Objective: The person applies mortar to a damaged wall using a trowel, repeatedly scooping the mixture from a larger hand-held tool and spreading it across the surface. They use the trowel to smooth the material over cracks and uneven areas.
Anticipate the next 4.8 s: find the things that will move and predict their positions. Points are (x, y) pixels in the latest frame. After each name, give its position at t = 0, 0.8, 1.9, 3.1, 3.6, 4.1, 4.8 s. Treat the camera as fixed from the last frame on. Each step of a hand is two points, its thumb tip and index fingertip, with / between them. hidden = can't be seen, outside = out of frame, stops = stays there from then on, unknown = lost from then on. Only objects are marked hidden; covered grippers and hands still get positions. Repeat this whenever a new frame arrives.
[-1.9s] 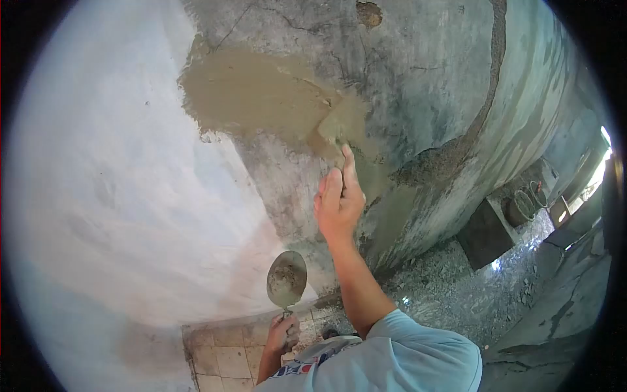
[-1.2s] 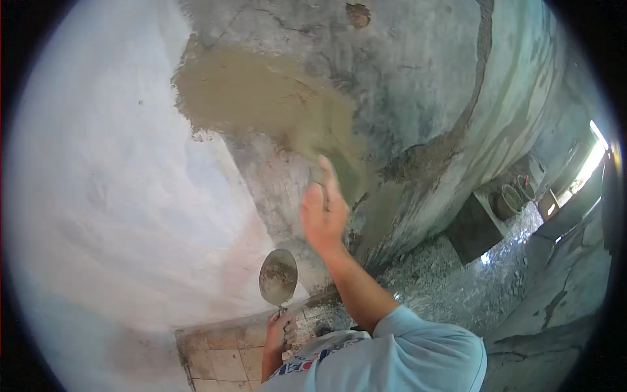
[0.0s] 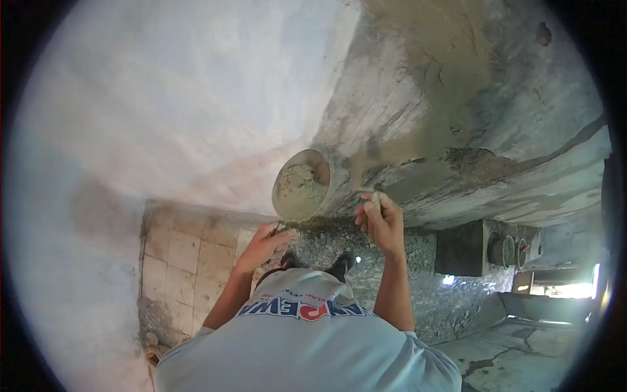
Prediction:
pointed trowel with wooden handle: (355, 188) (309, 200) (473, 123) (474, 117) (487, 45) (494, 31) (485, 75)
large oval-bladed trowel: (300, 187) (301, 183) (300, 195) (316, 200) (310, 197) (319, 191) (307, 201)
right hand: (365, 204)/(364, 200) (343, 215)/(343, 202) (466, 156)/(453, 129) (475, 160)/(489, 143) (506, 96)/(509, 80) (506, 79)/(510, 67) (502, 120)/(506, 109)

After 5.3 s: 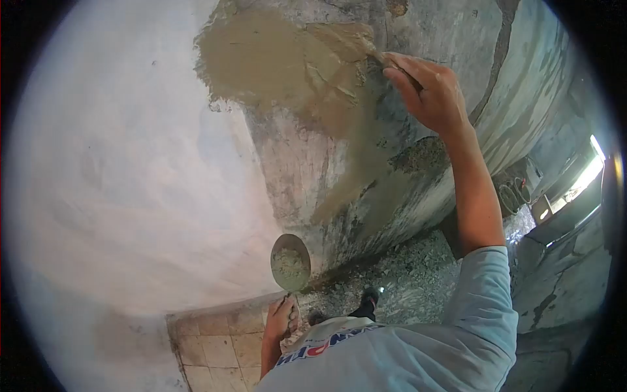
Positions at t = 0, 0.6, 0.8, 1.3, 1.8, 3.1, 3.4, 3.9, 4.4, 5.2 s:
pointed trowel with wooden handle: (353, 42) (335, 65) (325, 45) (370, 21) (359, 103) (383, 72) (385, 40) (356, 96) (371, 127) (262, 123)
right hand: (392, 73)/(391, 58) (369, 93)/(371, 77) (358, 75)/(362, 58) (403, 49)/(404, 42) (391, 130)/(392, 116) (411, 103)/(414, 88) (407, 81)/(412, 71) (389, 128)/(391, 121) (377, 156)/(362, 157) (286, 160)/(274, 163)

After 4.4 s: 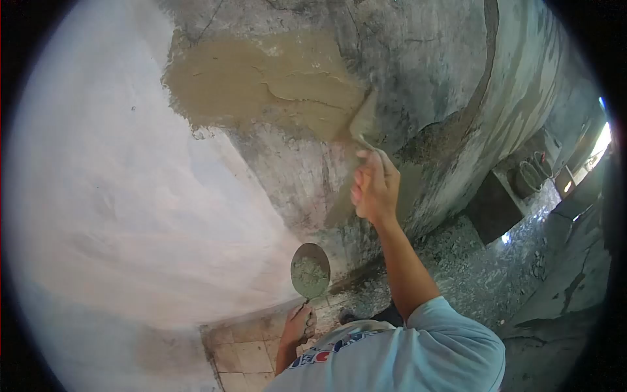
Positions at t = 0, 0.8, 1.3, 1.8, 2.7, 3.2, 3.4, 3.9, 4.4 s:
pointed trowel with wooden handle: (362, 124) (243, 143) (335, 99) (327, 118) (250, 158) (355, 121) (319, 91) (384, 139) (273, 87)
large oval-bladed trowel: (310, 272) (296, 277) (297, 276) (298, 276) (286, 281) (287, 275) (295, 268) (286, 270) (289, 268)
left hand: (308, 306)/(310, 314) (299, 309)/(303, 318) (300, 308)/(302, 316) (300, 308)/(304, 315) (293, 310)/(299, 319) (292, 304)/(296, 312) (298, 300)/(301, 308) (290, 300)/(293, 307) (293, 297)/(297, 305)
right hand: (373, 155)/(359, 157) (271, 175)/(263, 180) (345, 130)/(329, 138) (335, 152)/(319, 156) (280, 185)/(267, 183) (373, 149)/(374, 144) (347, 115)/(352, 110) (390, 159)/(384, 166) (295, 115)/(298, 125)

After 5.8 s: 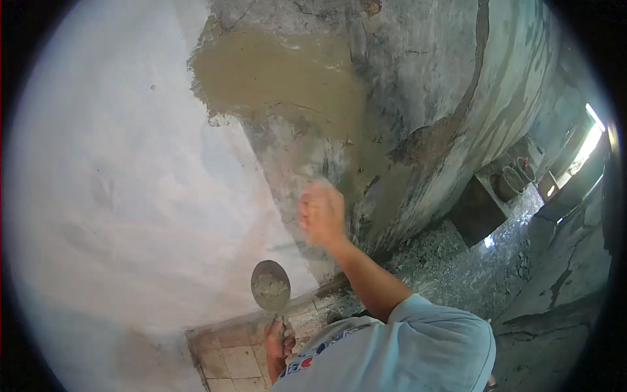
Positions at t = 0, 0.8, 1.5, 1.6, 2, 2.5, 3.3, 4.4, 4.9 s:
pointed trowel with wooden handle: (311, 165) (195, 153) (327, 288) (350, 288) (414, 237) (440, 227) (436, 209) (412, 221) (414, 234)
large oval-bladed trowel: (271, 287) (269, 299) (290, 306) (305, 302) (390, 255) (408, 232) (397, 234) (410, 267) (399, 255)
left hand: (278, 316)/(284, 323) (279, 327)/(286, 335) (318, 329)/(324, 336) (335, 320)/(342, 326) (403, 283)/(402, 293) (412, 263)/(410, 272) (408, 268)/(409, 280) (415, 302)/(417, 312) (410, 286)/(414, 294)
right hand: (314, 184)/(306, 194) (228, 181)/(225, 196) (357, 303)/(348, 293) (379, 296)/(369, 283) (439, 239)/(433, 237) (462, 226)/(454, 223) (457, 213)/(449, 212) (434, 225)/(425, 217) (431, 248)/(425, 238)

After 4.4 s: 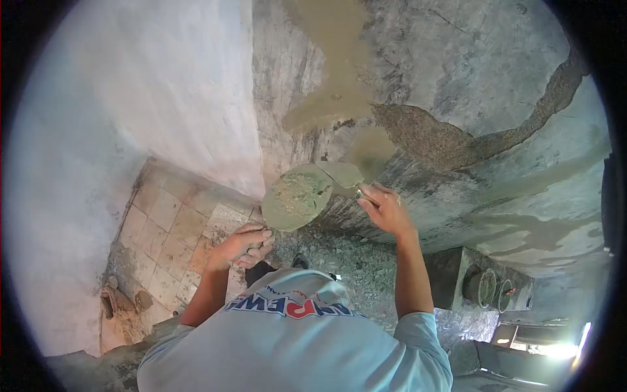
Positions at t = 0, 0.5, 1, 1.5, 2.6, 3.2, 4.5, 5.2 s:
pointed trowel with wooden handle: (346, 177) (338, 192) (324, 194) (311, 199) (327, 178) (352, 169) outside outside
large oval-bladed trowel: (296, 199) (302, 186) (299, 168) (281, 170) (284, 183) (278, 181) (201, 123) (192, 118)
left hand: (270, 232)/(263, 244) (285, 221)/(282, 233) (307, 210)/(305, 221) (293, 212)/(294, 216) (285, 225)/(278, 235) (279, 221)/(275, 231) (197, 154)/(192, 159) (190, 149)/(187, 154)
right hand: (363, 202)/(362, 187) (343, 221)/(345, 206) (319, 230)/(329, 211) (314, 234)/(321, 215) (333, 205)/(342, 194) (339, 196)/(341, 188) (262, 5)/(271, 2) outside

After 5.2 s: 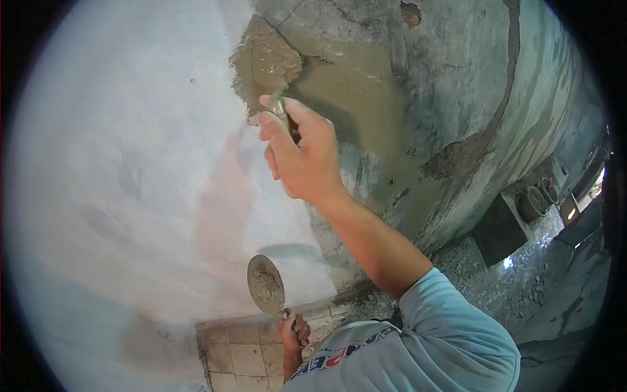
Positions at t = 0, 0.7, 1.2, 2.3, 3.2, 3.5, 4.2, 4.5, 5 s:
pointed trowel with wooden handle: (275, 66) (320, 86) (364, 94) (355, 97) (350, 94) (380, 120) (334, 86) (340, 68) (386, 127)
right hand: (270, 120)/(266, 109) (310, 140)/(304, 122) (344, 132)/(342, 113) (345, 150)/(334, 131) (343, 145)/(336, 136) (383, 160)/(372, 149) (333, 135)/(320, 119) (337, 110)/(321, 99) (384, 159)/(371, 147)

